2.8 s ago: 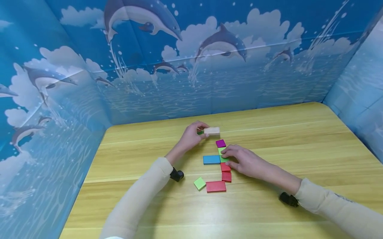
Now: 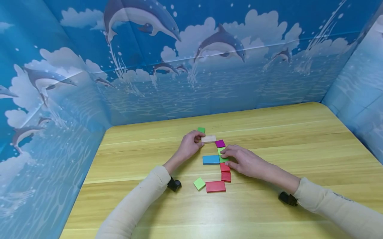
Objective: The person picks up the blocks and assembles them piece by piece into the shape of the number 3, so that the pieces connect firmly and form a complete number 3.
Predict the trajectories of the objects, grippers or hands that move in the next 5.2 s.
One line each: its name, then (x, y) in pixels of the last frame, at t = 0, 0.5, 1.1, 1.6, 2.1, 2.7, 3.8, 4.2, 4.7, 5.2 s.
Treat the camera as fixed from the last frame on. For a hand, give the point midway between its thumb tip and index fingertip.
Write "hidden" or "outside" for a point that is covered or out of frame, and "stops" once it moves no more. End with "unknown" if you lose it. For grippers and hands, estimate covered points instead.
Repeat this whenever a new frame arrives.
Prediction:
green square block: (201, 130) (201, 130) (201, 130) (201, 131) (200, 131) (197, 133) (197, 141) stops
left hand: (211, 140) (205, 137) (203, 130) (207, 130) (205, 131) (203, 133) (203, 142) stops

